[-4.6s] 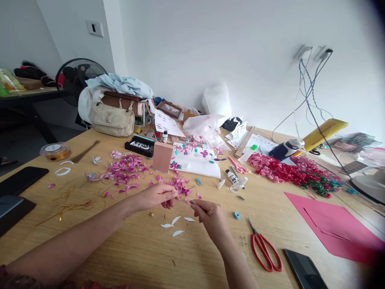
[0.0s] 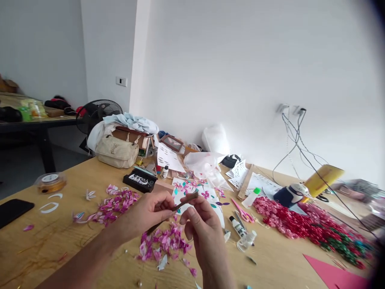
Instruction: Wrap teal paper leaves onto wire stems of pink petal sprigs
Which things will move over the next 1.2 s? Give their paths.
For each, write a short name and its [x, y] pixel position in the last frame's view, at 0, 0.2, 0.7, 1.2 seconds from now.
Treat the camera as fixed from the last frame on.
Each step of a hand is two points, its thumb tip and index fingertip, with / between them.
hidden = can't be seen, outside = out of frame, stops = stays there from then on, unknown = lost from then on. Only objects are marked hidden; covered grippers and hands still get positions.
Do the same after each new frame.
bundle of thin brown wires: [173, 209] [178, 208] [180, 210] [181, 221]
left hand: [175, 212]/[173, 213] [175, 213]/[178, 213] [177, 213]/[178, 220] [177, 223]/[177, 231]
right hand: [188, 206]/[187, 201] [191, 205]/[190, 199] [201, 202]/[197, 197] [204, 206]/[199, 206]

